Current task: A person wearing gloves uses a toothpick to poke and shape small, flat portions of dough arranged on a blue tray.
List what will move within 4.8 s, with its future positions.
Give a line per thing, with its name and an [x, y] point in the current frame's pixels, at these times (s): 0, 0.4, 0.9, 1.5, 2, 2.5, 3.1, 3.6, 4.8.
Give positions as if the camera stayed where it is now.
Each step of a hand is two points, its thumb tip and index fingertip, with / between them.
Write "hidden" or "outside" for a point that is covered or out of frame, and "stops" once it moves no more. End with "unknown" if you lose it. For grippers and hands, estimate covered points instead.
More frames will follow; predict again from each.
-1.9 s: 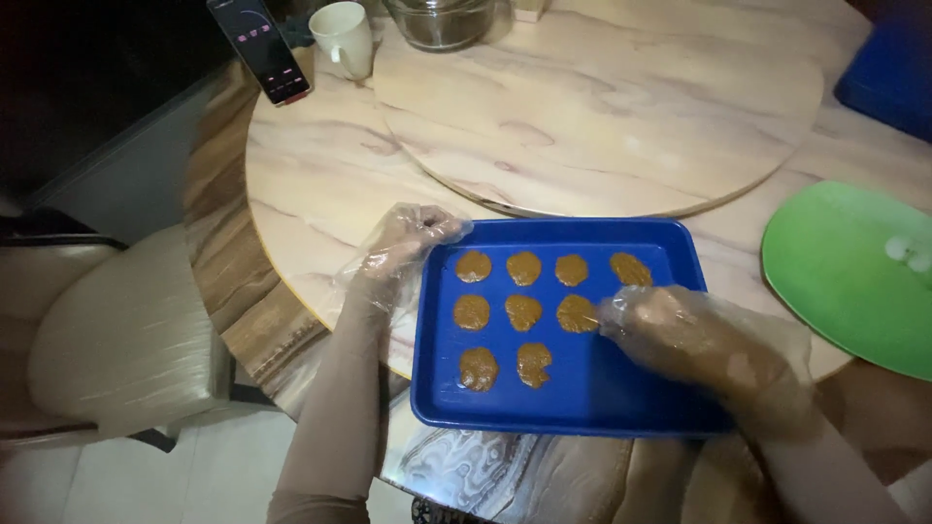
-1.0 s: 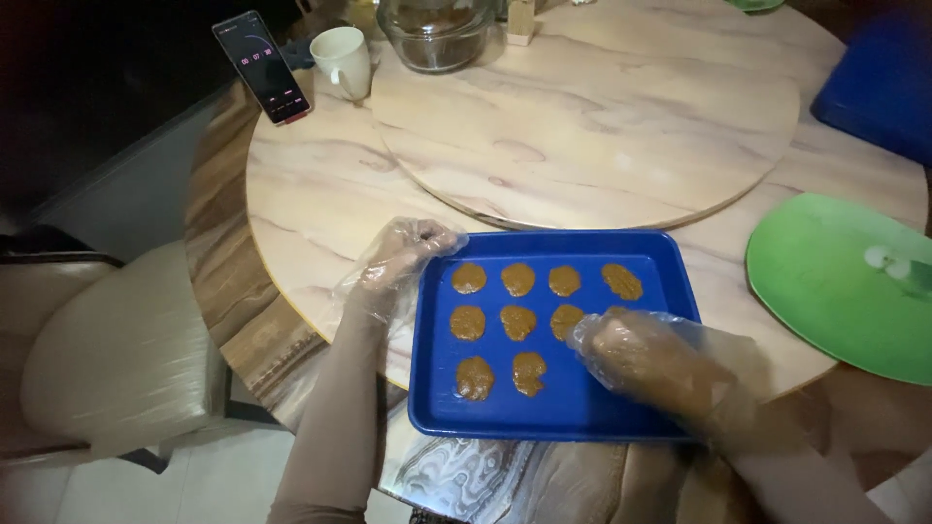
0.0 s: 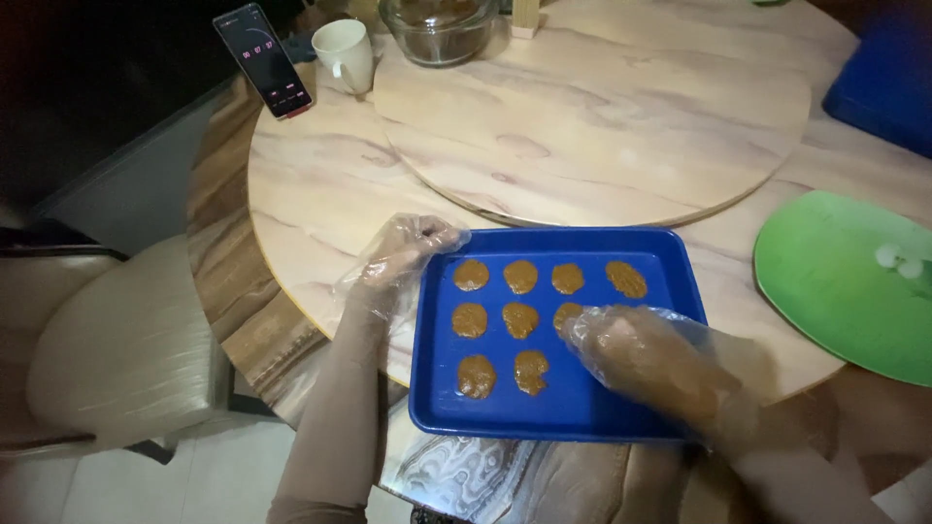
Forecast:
wooden toothpick: hidden [561, 330] hidden hidden hidden [573, 326] [579, 290] [581, 307] [565, 343]
right hand: [593, 347]/[593, 343] [601, 357]/[586, 344] [597, 347]/[587, 336] [604, 336]/[601, 328] [605, 330]/[608, 326] [606, 319]/[615, 318] [607, 291]/[621, 297] [593, 290]/[611, 293] [605, 353]/[603, 348]

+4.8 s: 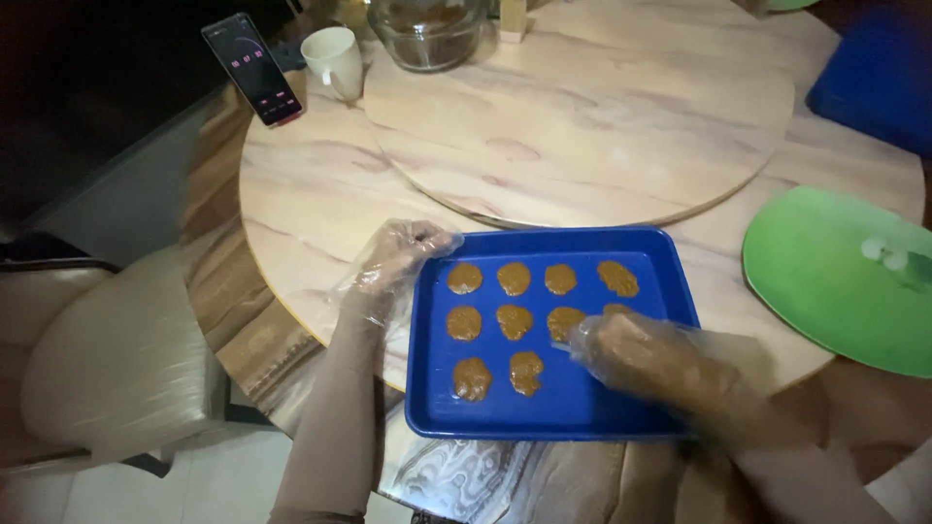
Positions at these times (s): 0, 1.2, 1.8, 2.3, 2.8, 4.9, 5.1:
wooden toothpick: [561, 346] [584, 310] [599, 325] [584, 308] [572, 311] [602, 330] [594, 345]
right hand: [601, 356]/[599, 351] [605, 311]/[610, 306] [617, 327]/[627, 343] [642, 333]/[618, 304] [611, 321]/[602, 299] [652, 330]/[636, 336] [605, 341]/[615, 359]

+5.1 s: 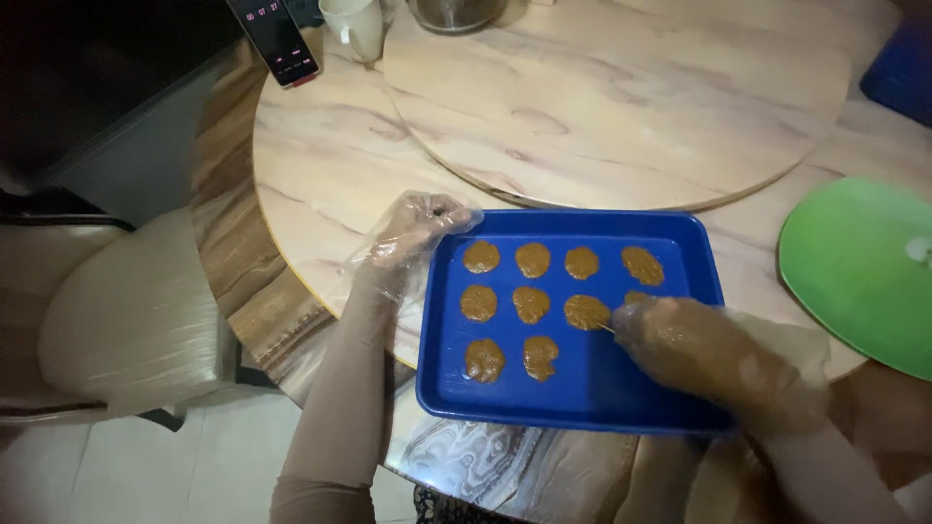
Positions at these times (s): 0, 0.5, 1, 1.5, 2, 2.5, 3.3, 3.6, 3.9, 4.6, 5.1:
wooden toothpick: [607, 327] [607, 326] [597, 326] [588, 322] [606, 291] [606, 305] [598, 295] [591, 298] [590, 297] [592, 268] [571, 301]
right hand: [619, 324]/[628, 343] [619, 330]/[626, 344] [603, 324]/[614, 339] [597, 339]/[610, 340] [630, 297]/[623, 283] [621, 276]/[635, 295] [611, 267]/[624, 291] [594, 258]/[624, 299] [624, 307]/[615, 294] [618, 270]/[615, 272] [583, 306]/[584, 296]

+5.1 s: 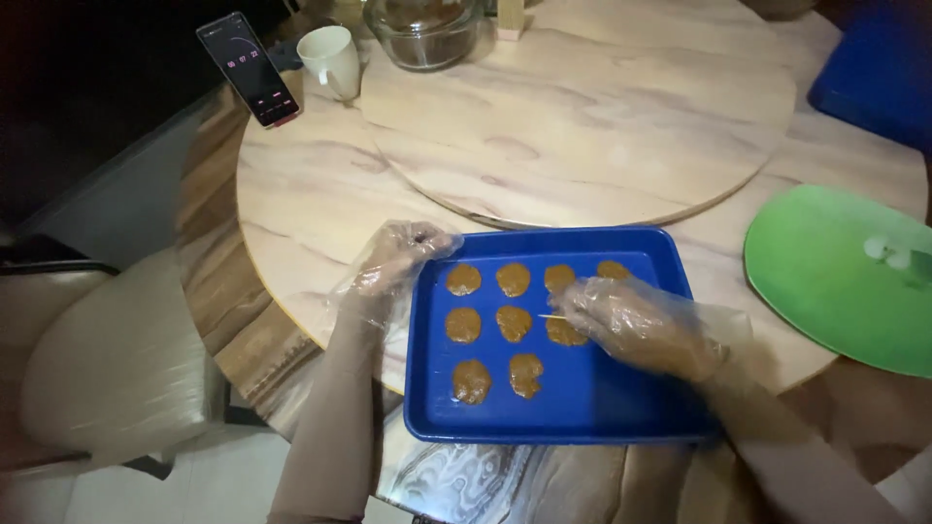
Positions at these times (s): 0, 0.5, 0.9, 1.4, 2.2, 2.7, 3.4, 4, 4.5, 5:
wooden toothpick: [552, 316] [554, 304] [576, 329] [577, 336] [572, 331] [559, 341] [573, 335] [564, 342] [559, 341] [574, 336]
right hand: [563, 319]/[564, 310] [569, 303]/[564, 297] [581, 331]/[595, 330] [585, 335]/[598, 347] [577, 345]/[596, 352] [587, 359]/[599, 365] [589, 346]/[599, 357] [575, 337]/[594, 356] [566, 345]/[586, 361] [583, 341]/[593, 351]

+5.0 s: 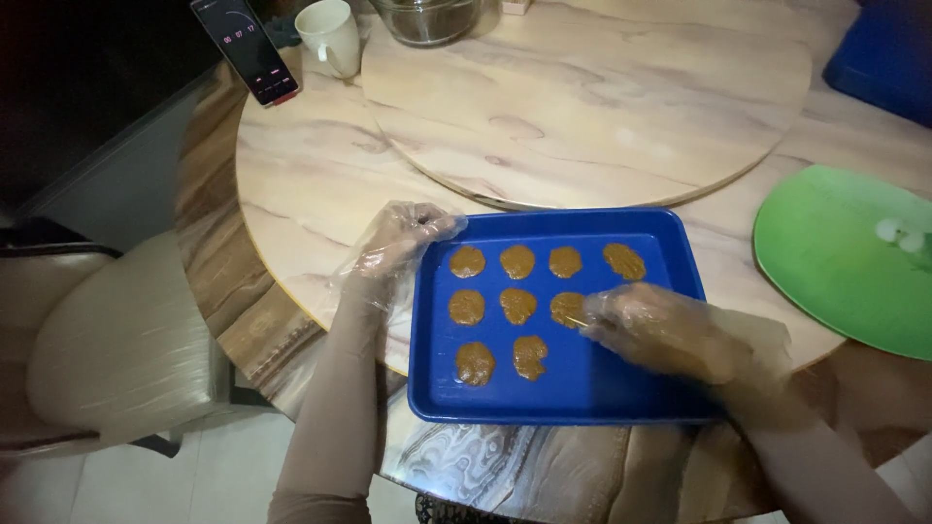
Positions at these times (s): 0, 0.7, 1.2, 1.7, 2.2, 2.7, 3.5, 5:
wooden toothpick: [577, 320] [579, 320] [580, 284] [563, 285] [557, 304] [559, 291] [565, 288] [570, 303]
right hand: [586, 325]/[595, 335] [594, 322]/[598, 326] [586, 292]/[595, 292] [572, 291]/[583, 298] [567, 304]/[572, 301] [576, 297]/[578, 289] [582, 285]/[582, 288] [585, 282]/[590, 281]

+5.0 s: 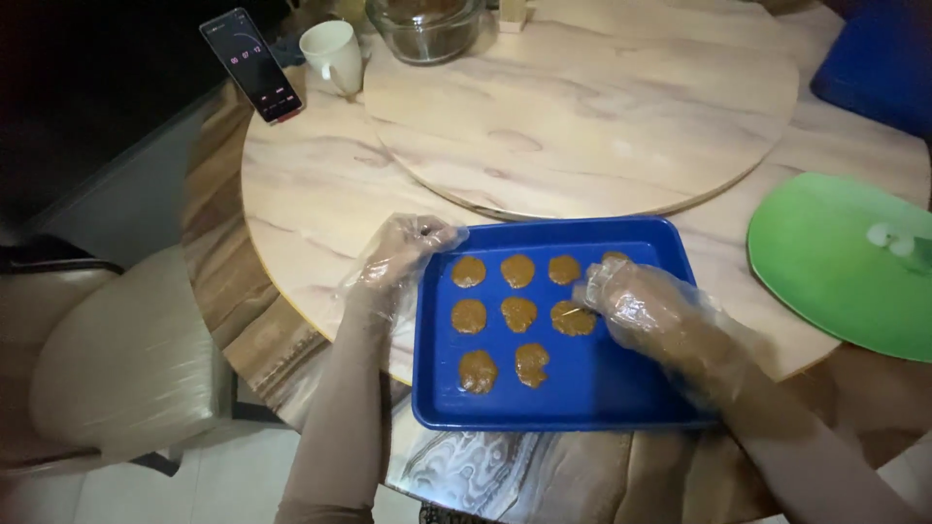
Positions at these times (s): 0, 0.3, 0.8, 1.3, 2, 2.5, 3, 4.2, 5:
wooden toothpick: [572, 310] [569, 310] [575, 305] [573, 298] [577, 301] [577, 335] hidden [576, 325] [584, 303]
right hand: [587, 289]/[592, 289] [590, 301]/[592, 301] [588, 293]/[593, 295] [586, 291]/[585, 295] [600, 290]/[597, 288] [583, 328]/[592, 333] [676, 440]/[631, 429] [590, 334]/[566, 325] [593, 305]/[575, 298]

